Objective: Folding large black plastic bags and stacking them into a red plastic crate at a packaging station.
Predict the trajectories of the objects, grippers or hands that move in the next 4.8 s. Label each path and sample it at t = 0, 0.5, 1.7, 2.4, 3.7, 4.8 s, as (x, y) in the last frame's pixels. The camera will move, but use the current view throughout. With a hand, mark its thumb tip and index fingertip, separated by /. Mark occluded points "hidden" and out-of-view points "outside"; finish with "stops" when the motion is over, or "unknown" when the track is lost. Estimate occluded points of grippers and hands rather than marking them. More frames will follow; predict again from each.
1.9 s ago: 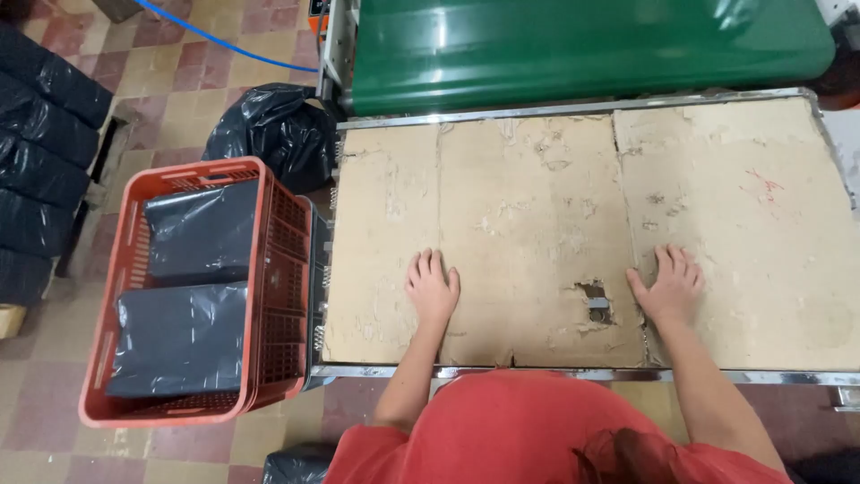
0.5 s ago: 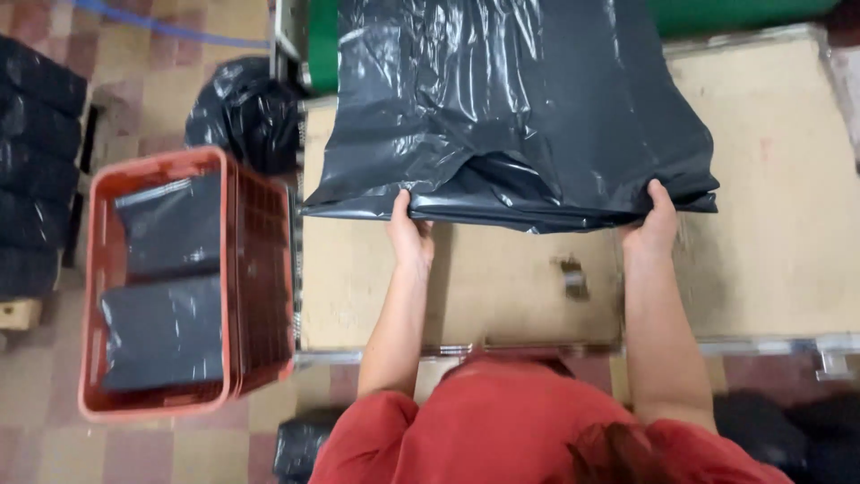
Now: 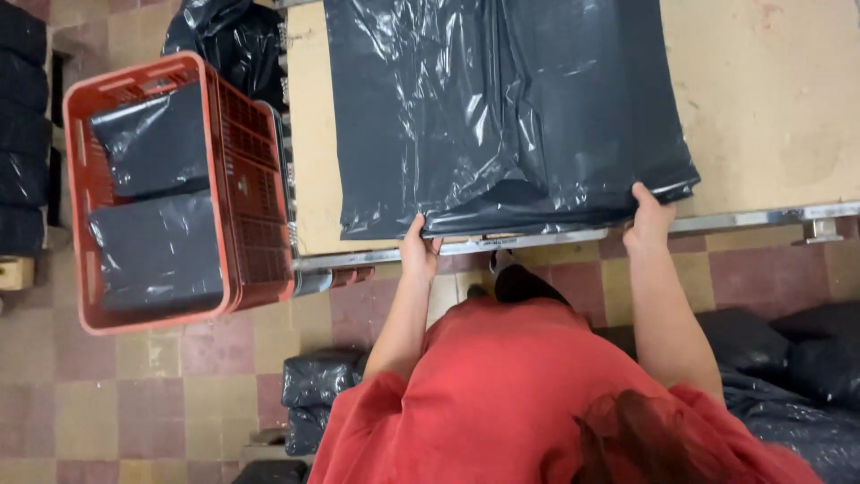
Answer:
bunch of large black plastic bags: (504, 87) (507, 124) (504, 113) (506, 162) (491, 28) (501, 30)
left hand: (422, 214)/(425, 218) (355, 183)/(334, 186) (389, 218)/(392, 215) (392, 253)/(393, 254) outside outside
right hand: (627, 177)/(656, 182) (616, 144)/(652, 134) (659, 156)/(662, 158) (669, 186)/(681, 189) outside outside

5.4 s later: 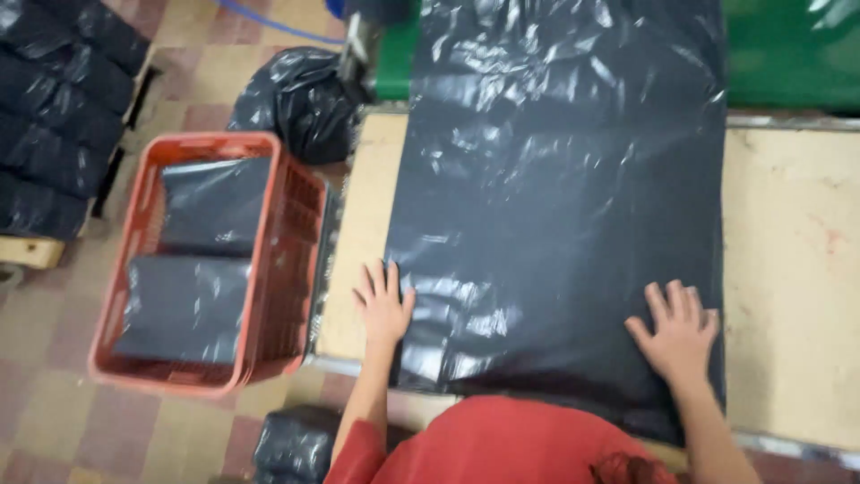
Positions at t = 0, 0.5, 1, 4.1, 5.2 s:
bunch of large black plastic bags: (564, 175) (564, 175) (564, 175) (536, 312) (543, 275)
left hand: (411, 286)/(388, 259) (361, 273)/(344, 250) (300, 328)/(288, 292) (473, 252)/(454, 229) (386, 298)/(384, 294)
right hand: (636, 314)/(660, 281) (584, 189)/(606, 154) (534, 160)/(543, 134) (662, 296)/(685, 291) (687, 359)/(704, 362)

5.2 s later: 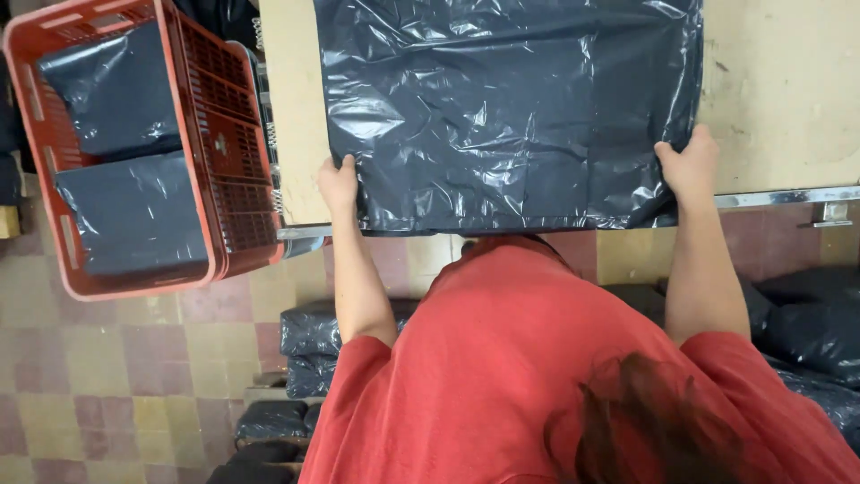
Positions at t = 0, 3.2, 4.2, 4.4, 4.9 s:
bunch of large black plastic bags: (511, 101) (491, 128) (521, 119) (527, 144) (537, 199)
left hand: (347, 157)/(346, 156) (374, 150)/(331, 145) (305, 200)/(300, 180) (295, 223)/(269, 190) (251, 357)/(268, 317)
right hand: (661, 143)/(679, 141) (660, 102)/(712, 84) (727, 162)/(755, 133) (759, 189)/(830, 139) (859, 270)/outside

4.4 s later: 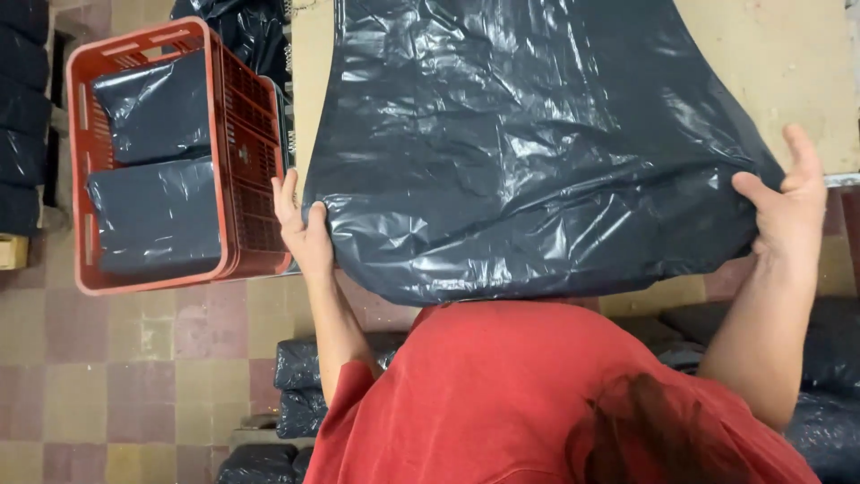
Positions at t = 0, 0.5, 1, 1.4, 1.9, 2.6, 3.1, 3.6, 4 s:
bunch of large black plastic bags: (524, 134) (535, 175) (514, 146) (511, 75) (514, 52) (507, 20) (511, 51) (505, 112) (509, 141)
left hand: (315, 207)/(294, 176) (270, 304)/(287, 278) (287, 179)/(295, 172) (348, 101)/(334, 106) outside (482, 6)/outside (380, 2)/outside (419, 209)/(418, 158) (411, 181)/(397, 183)
right hand: (733, 177)/(785, 130) (837, 248)/(844, 220) (788, 141)/(792, 121) (664, 77)/(682, 84) outside outside outside (598, 79)/(596, 77) (607, 157)/(617, 141)

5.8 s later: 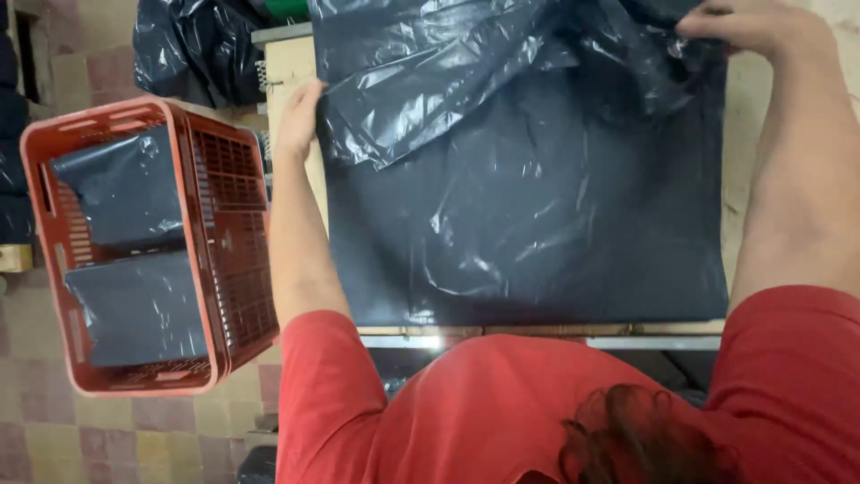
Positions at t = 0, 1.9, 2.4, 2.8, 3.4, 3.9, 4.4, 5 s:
bunch of large black plastic bags: (524, 148) (509, 145) (521, 134) (526, 115) (525, 162) (513, 177) (519, 168) (521, 172)
left hand: (320, 87)/(330, 89) (316, 13)/(313, 15) (322, 98)/(318, 96) (351, 282)/(352, 265) (332, 295)/(332, 297) (349, 291)/(357, 288) (337, 297)/(338, 304) (337, 292)/(339, 299)

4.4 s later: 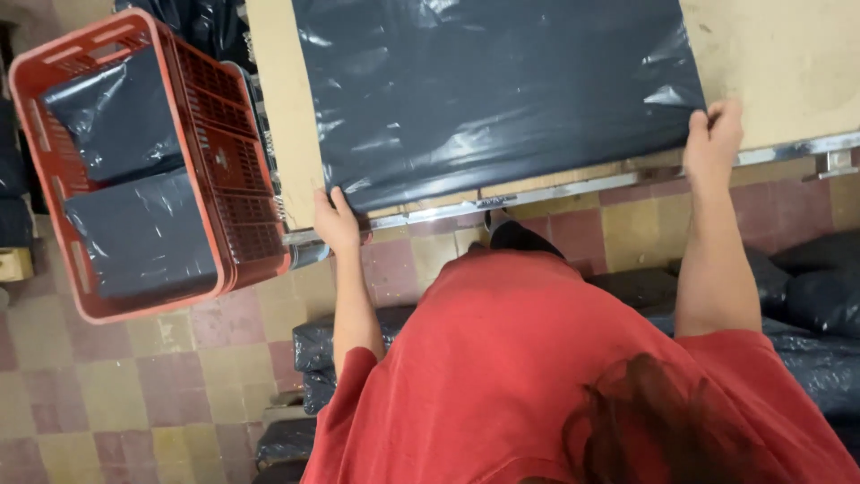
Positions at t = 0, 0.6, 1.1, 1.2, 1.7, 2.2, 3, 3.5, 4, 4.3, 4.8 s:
bunch of large black plastic bags: (500, 78) (503, 83) (491, 75) (491, 75) (491, 75) (496, 61) (504, 93) (506, 91) (481, 22) (488, 62) (487, 48)
left hand: (333, 188)/(334, 198) (332, 185)/(335, 198) (403, 153)/(363, 130) (430, 112)/(404, 79) outside outside (312, 31)/(285, 9) (346, 6)/outside outside (339, 148)/(344, 141) (483, 41)/(470, 0)
right hand: (703, 112)/(708, 117) (683, 124)/(692, 123) (579, 109)/(602, 61) (538, 78)/(556, 25) outside outside outside unknown

